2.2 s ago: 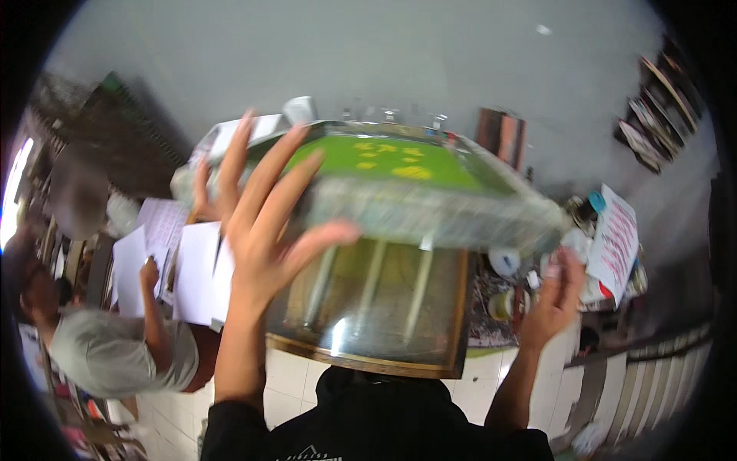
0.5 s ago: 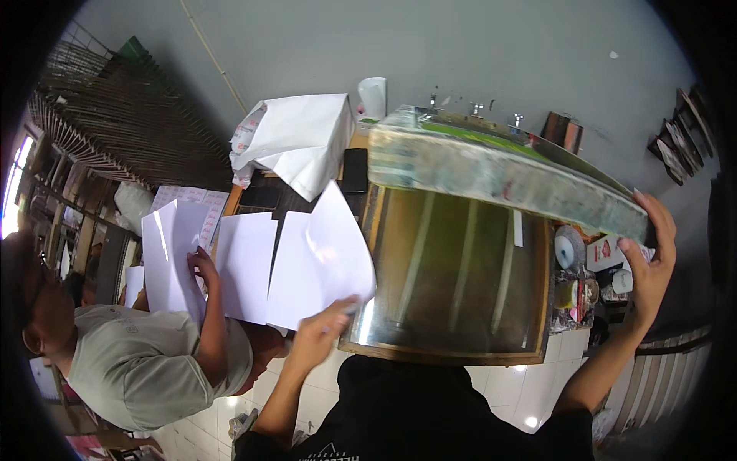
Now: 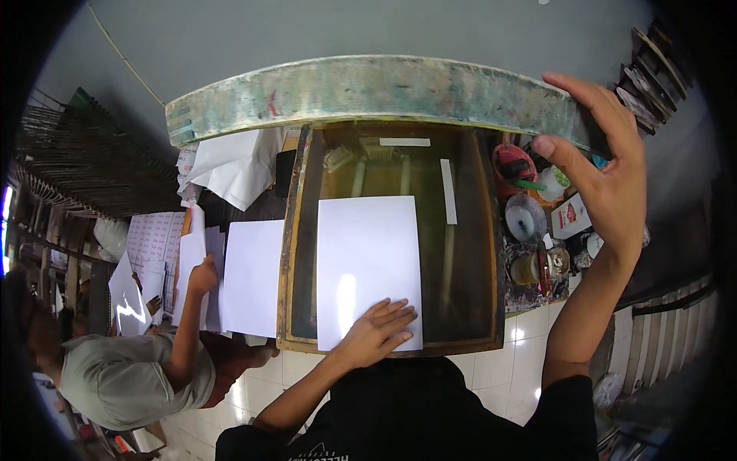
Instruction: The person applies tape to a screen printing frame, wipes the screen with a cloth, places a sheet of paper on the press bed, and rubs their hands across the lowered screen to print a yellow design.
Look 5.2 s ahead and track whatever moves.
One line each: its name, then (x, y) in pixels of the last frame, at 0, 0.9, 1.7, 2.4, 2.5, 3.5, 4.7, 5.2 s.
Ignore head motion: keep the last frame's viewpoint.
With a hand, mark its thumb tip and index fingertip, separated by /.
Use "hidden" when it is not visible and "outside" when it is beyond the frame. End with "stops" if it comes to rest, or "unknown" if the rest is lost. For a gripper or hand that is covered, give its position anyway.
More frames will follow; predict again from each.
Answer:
green screen printing frame: (386, 95) (382, 75) (378, 74) (393, 107) (401, 89) (416, 40) (398, 41) (408, 35)
glossy white paper sheet: (368, 272) (302, 254) (312, 274) (383, 281) stops
white tape strip: (449, 191) (449, 191) (449, 191) (449, 191) (449, 191) (450, 198) (482, 250) (484, 242)
left hand: (409, 334)/(413, 313) (246, 275)/(244, 263) (234, 306)/(229, 277) (312, 231)/(278, 194) (323, 143)/(264, 66) outside outside outside
right hand: (545, 145)/(555, 89) (539, 99)/(551, 52) (538, 90)/(548, 44) (540, 149)/(557, 87) (543, 128)/(565, 72) (452, 167)/(448, 164) (487, 221)/(491, 208) (425, 146)/(429, 149)

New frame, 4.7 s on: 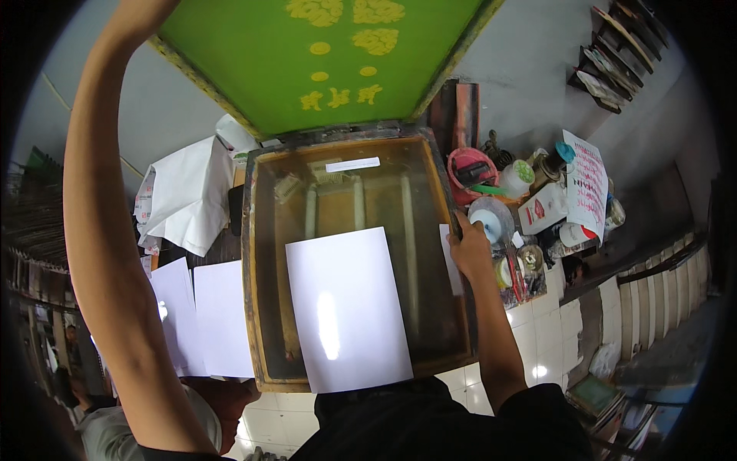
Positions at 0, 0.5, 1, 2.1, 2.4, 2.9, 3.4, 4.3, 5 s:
green screen printing frame: (334, 55) (343, 48) (346, 52) (372, 80) (358, 238) stops
glossy white paper sheet: (348, 310) (348, 310) (348, 310) (354, 312) (366, 366) (361, 316) (362, 297) (359, 284) (359, 283)
white tape strip: (352, 165) (349, 164) (326, 136) (336, 175) hidden hidden hidden hidden hidden
left hand: outside outside outside (207, 114)/(188, 41) (317, 369)/(282, 333) (332, 361)/(317, 349) (322, 368)/(323, 373) (319, 365)/(323, 372) (318, 369)/(325, 380)
right hand: (451, 233)/(454, 218) (377, 163)/(381, 164) (356, 127)/(362, 132) (389, 348)/(400, 320) (416, 377)/(429, 376) (419, 372)/(416, 382) (418, 357)/(414, 365) (419, 354)/(417, 357) (420, 356)/(418, 360)

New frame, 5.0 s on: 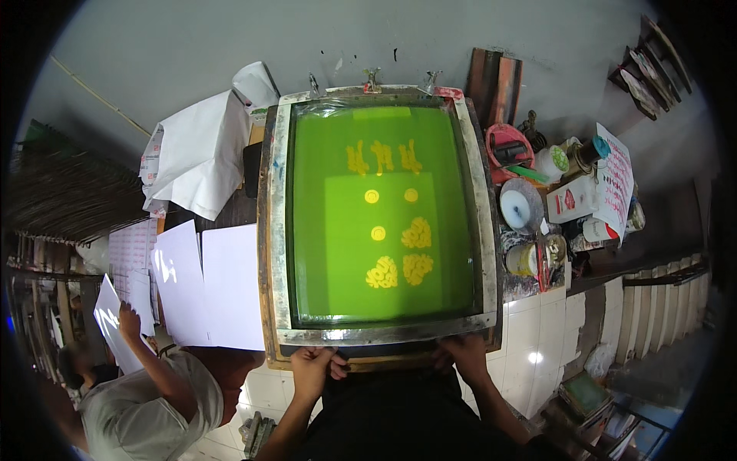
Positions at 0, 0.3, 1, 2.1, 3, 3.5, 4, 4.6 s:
glossy white paper sheet: (381, 256) (381, 257) (399, 277) (399, 275) stops

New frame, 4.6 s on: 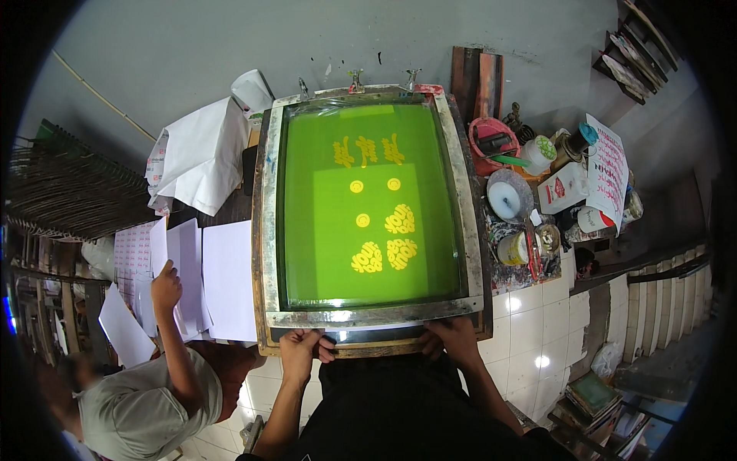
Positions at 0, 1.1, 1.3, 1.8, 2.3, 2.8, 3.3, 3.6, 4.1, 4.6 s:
left hand: (320, 329)/(326, 339) (320, 329)/(326, 340) (320, 329)/(325, 339) (320, 329)/(325, 339) (320, 329)/(325, 340) (321, 329)/(325, 339) (292, 310)/(296, 315) (338, 217)/(341, 188) (343, 218)/(354, 182) (343, 218)/(354, 182)
right hand: (428, 322)/(424, 326) (429, 323)/(425, 325) (429, 323)/(425, 324) (429, 322)/(425, 325) (428, 322)/(424, 326) (429, 323)/(424, 326) (427, 323)/(424, 325) (429, 326)/(426, 326) (435, 332)/(432, 332) (434, 340)/(428, 338)

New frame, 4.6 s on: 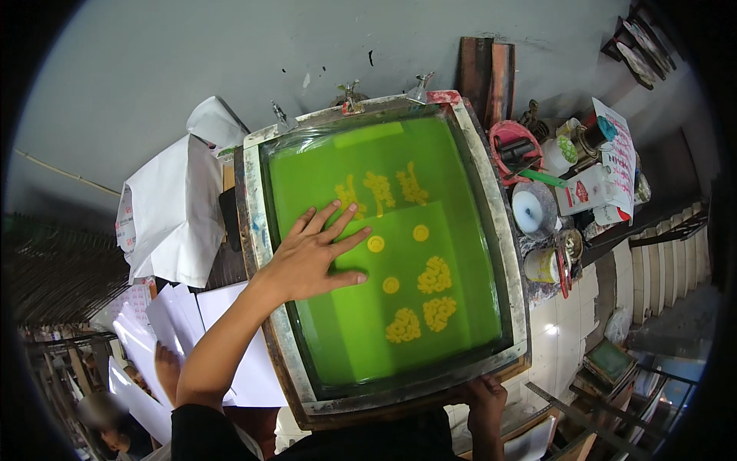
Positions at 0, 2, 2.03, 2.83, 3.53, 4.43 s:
glossy white paper sheet: (397, 296) (415, 338) (415, 338) (416, 341) (405, 330) (389, 321)
left hand: (364, 282)/(366, 230) (361, 296)/(367, 245) (361, 296)/(367, 245) (363, 299)/(368, 248) (360, 294)/(366, 244) (348, 270)/(355, 236)
right hand: (474, 379)/(466, 375) (465, 407)/(469, 402) (465, 407)/(469, 402) (469, 410)/(477, 401) (469, 402)/(470, 401) (473, 399)/(469, 406)

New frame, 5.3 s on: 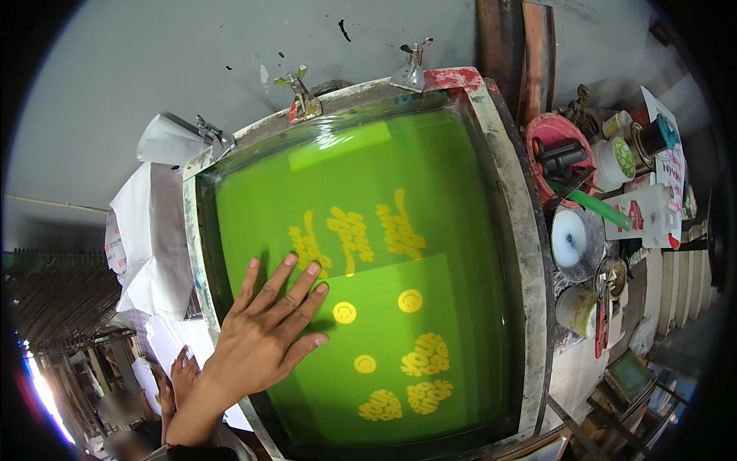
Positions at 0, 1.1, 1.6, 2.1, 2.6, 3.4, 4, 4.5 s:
right hand: (462, 454)/outside (469, 455)/outside (466, 452)/outside outside (417, 353)/(416, 284) (447, 393)/(449, 341) (455, 455)/(528, 427) (461, 450)/(521, 426)

